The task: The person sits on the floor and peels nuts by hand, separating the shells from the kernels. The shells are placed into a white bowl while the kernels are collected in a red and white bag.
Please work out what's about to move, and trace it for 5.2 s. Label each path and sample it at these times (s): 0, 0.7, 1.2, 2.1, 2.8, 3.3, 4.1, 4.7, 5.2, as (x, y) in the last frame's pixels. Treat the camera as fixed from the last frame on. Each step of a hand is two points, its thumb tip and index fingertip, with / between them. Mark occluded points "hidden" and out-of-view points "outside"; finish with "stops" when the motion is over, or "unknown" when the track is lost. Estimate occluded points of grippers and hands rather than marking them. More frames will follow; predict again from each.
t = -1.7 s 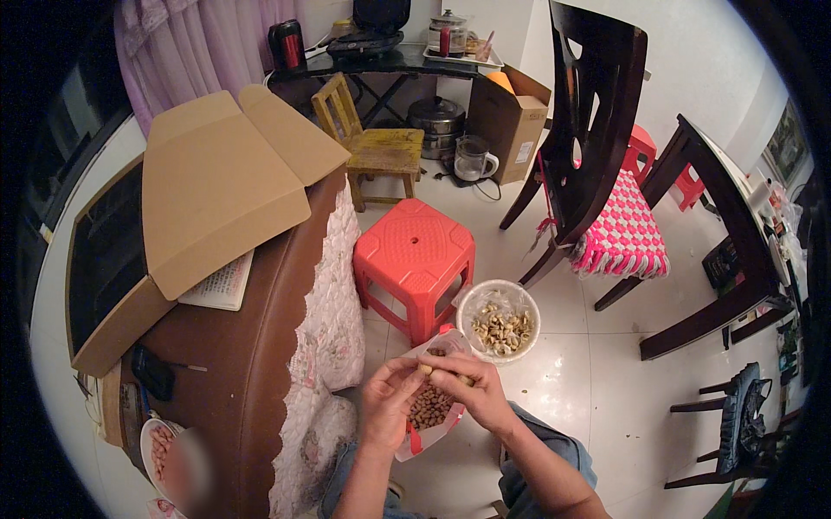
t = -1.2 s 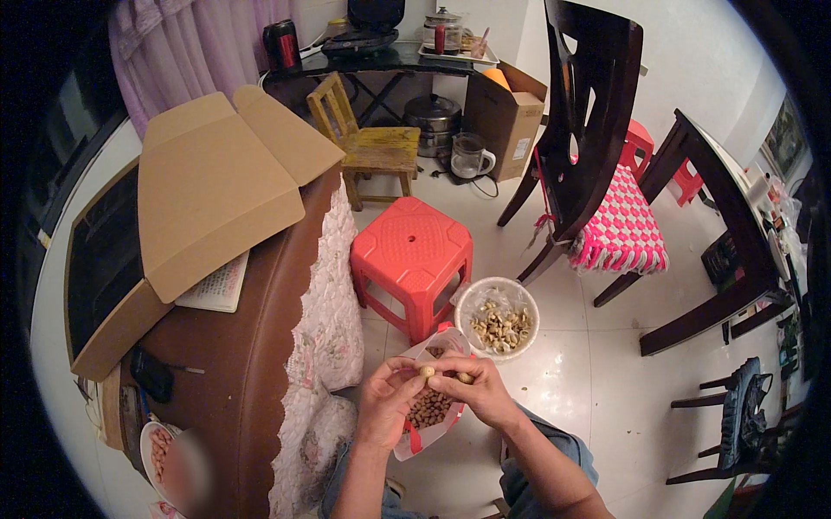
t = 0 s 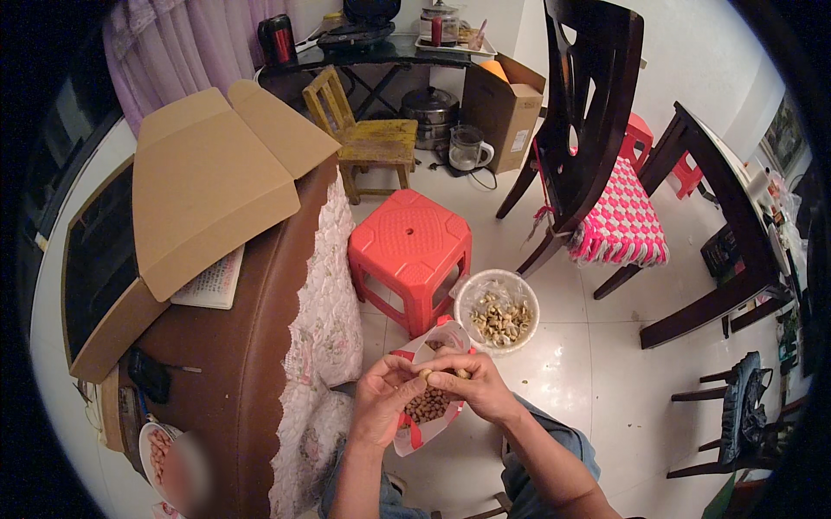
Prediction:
peanut in shell: (425, 374) (437, 371) (430, 359) (421, 362) (420, 374) (429, 378) (448, 384) (454, 369) (454, 372)
handful of unshelled peanuts: (461, 374) (454, 375) (459, 369) (456, 374) (452, 378) (454, 382) (471, 382) (477, 372) (481, 372)
handful of peanut kernels: hidden hidden hidden (420, 382) (421, 397) hidden hidden hidden (441, 394)
left hand: (420, 382)/(413, 368) (437, 374)/(431, 377) (431, 362)/(436, 373) (405, 356)/(421, 381) (409, 358)/(423, 385) (413, 353)/(439, 380) (419, 352)/(467, 366) (443, 361)/(458, 373) (445, 368)/(458, 377)
right hand: (432, 378)/(420, 371) (428, 379)/(422, 377) (437, 362)/(428, 365) (435, 364)/(420, 359) (430, 374)/(429, 368) (434, 385)/(434, 370) (450, 391)/(448, 379) (456, 377)/(460, 366) (461, 377)/(462, 369)

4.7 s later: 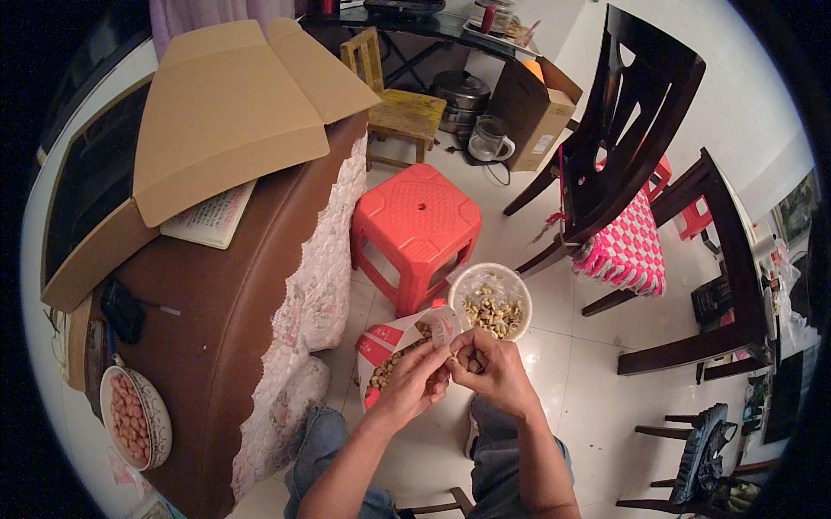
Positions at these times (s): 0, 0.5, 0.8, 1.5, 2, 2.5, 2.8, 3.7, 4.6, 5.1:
peanut in shell: hidden hidden hidden hidden hidden hidden (457, 351) (443, 336) (431, 345) (429, 338)
handful of unshelled peanuts: (474, 363) (478, 364) (482, 366) (483, 371) (503, 341) (518, 316) (471, 337) (463, 362) (459, 354) (464, 353)
left hand: (440, 346)/(452, 361) (441, 353)/(452, 365) (439, 356)/(455, 367) (443, 364)/(458, 371) (432, 350)/(452, 361) (426, 340)/(438, 355) (446, 354)/(442, 346) (427, 344)/(435, 339) (438, 349)/(441, 353) (429, 345)/(438, 351)
right hand: (452, 364)/(457, 354) (456, 366)/(458, 357) (460, 370)/(460, 360) (464, 378)/(464, 366) (505, 330)/(503, 326) (534, 285)/(508, 287) (511, 300)/(453, 297) (459, 335)/(436, 327) (438, 350)/(427, 349) (443, 340)/(427, 341)

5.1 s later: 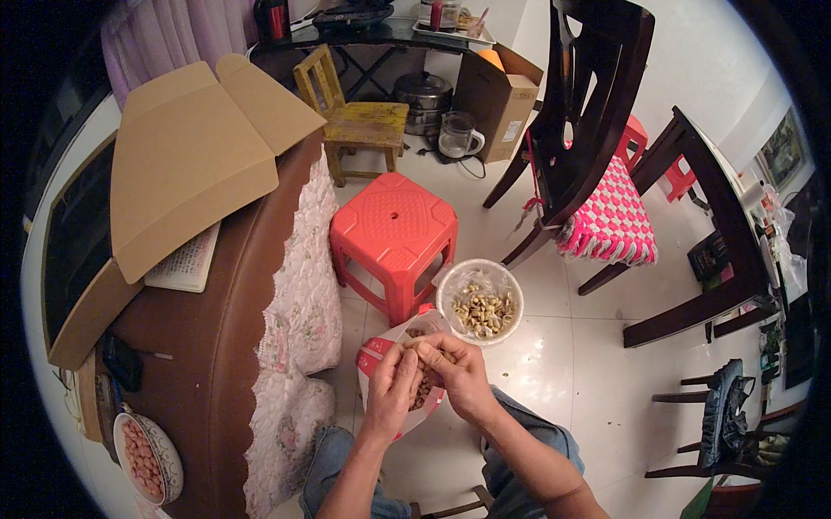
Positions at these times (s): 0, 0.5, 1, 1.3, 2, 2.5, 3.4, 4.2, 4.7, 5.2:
peanut in shell: (410, 346) (407, 349) (401, 352) (395, 354) (397, 362) (398, 367) (408, 366) (413, 385) (415, 371) hidden
handful of unshelled peanuts: (448, 357) hidden hidden hidden (435, 378) hidden hidden (455, 361) (461, 361) (481, 331)
handful of peanut kernels: hidden hidden hidden hidden (403, 389) (408, 386) (417, 379) (411, 375) (409, 377) hidden
left hand: (411, 353)/(422, 358) (402, 354)/(414, 364) (387, 353)/(410, 360) (379, 348)/(404, 360) (388, 347)/(404, 363) (387, 345)/(405, 365) (387, 345)/(426, 340) (384, 346)/(424, 336) (375, 343)/(418, 330) (379, 347)/(415, 341)
right hand: (424, 347)/(409, 349) (417, 356)/(405, 350) (409, 360)/(399, 350) (403, 365)/(397, 350) (406, 377)/(408, 366) (413, 394)/(405, 384) (436, 352)/(437, 341) (426, 373)/(425, 367) (431, 371)/(432, 366) (502, 291)/(465, 301)

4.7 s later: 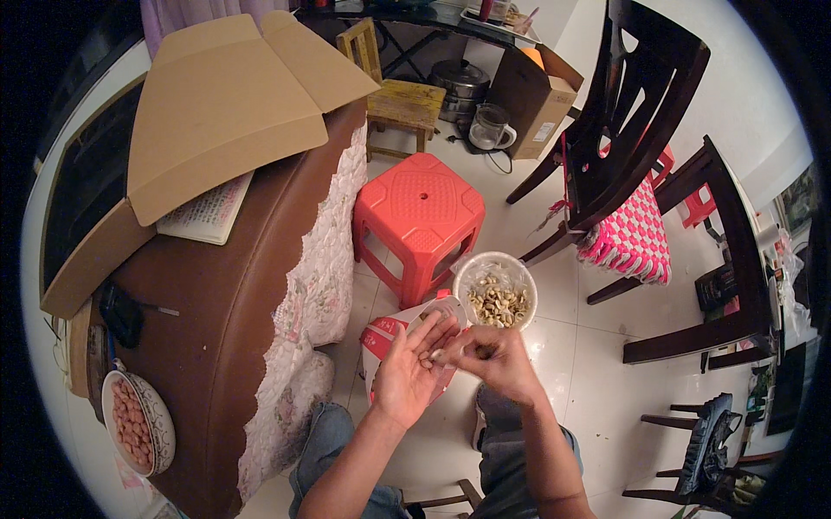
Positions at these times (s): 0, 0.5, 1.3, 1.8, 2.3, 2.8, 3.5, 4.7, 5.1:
peanut in shell: hidden hidden (454, 346) (441, 328) (440, 340) (443, 335) (442, 343) (427, 336) (419, 341)
handful of unshelled peanuts: (483, 350) (503, 323) (463, 359) (457, 350) (478, 340) (476, 342) (468, 349) hidden hidden
left hand: (398, 322)/(441, 314) (401, 326)/(437, 325) (453, 354)/(455, 333) (440, 334)/(439, 329) (442, 348)/(438, 337) (432, 339)/(437, 340) (447, 346)/(440, 355) (408, 333)/(426, 359) (401, 329)/(419, 353)
right hand: (451, 358)/(453, 353) (530, 286)/(492, 291) (495, 308)/(429, 308) (464, 323)/(438, 324) (459, 328)/(447, 330) (452, 341)/(441, 331) (447, 347)/(434, 346) (440, 342)/(425, 344) (431, 359)/(428, 342)

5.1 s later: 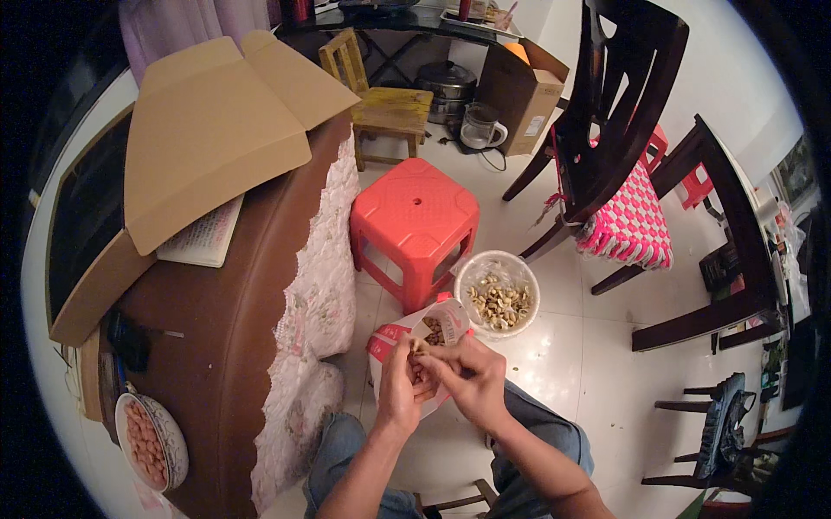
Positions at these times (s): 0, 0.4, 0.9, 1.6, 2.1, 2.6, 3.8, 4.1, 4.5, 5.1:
peanut in shell: (419, 346) (420, 353) (516, 279) hidden hidden hidden hidden hidden hidden hidden
peanut in shell: hidden hidden hidden (457, 349) (454, 354) (453, 356) (438, 348) (434, 351) (434, 341) (424, 346)
left hand: (401, 336)/(420, 358) (403, 338)/(421, 352) (411, 341)/(434, 351) (458, 361)/(452, 341) (458, 361)/(448, 350) (451, 364)/(446, 353) (425, 351)/(440, 349) (445, 354)/(446, 355) (433, 346)/(442, 351) (402, 340)/(427, 360)
right hand: (432, 363)/(428, 347) (436, 357)/(433, 349) (518, 289)/(514, 285) (503, 303)/(437, 306) (497, 309)/(434, 312) (489, 313)/(429, 318) (440, 356)/(430, 348) (441, 356)/(435, 357) (443, 349)/(435, 339) (433, 356)/(422, 341)

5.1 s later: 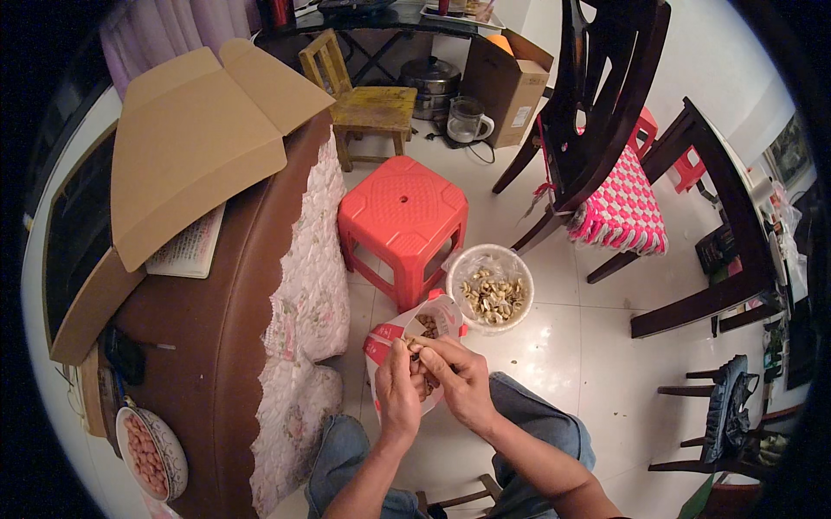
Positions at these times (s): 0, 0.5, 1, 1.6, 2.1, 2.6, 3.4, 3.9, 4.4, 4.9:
peanut in shell: (414, 345) (401, 347) (400, 353) (483, 293) hidden hidden hidden hidden hidden hidden
peanut in shell: hidden hidden hidden hidden (461, 337) (441, 347) (432, 352) (432, 356) (427, 359) (422, 343)
left hand: (392, 340)/(418, 359) (388, 336)/(410, 356) (392, 340)/(414, 354) (399, 344)/(411, 360) (420, 347)/(435, 347) (439, 352)/(436, 341) (420, 351)/(432, 357) (418, 353)/(431, 361) (433, 357)/(440, 368) (421, 346)/(433, 358)
right hand: (423, 355)/(412, 340) (416, 375)/(406, 352) (419, 378)/(405, 357) (487, 298)/(486, 295) (508, 289)/(445, 296) (480, 311)/(420, 313) (441, 361)/(429, 342) (439, 365)/(427, 349) (431, 362)/(427, 360) (432, 351)/(425, 343)

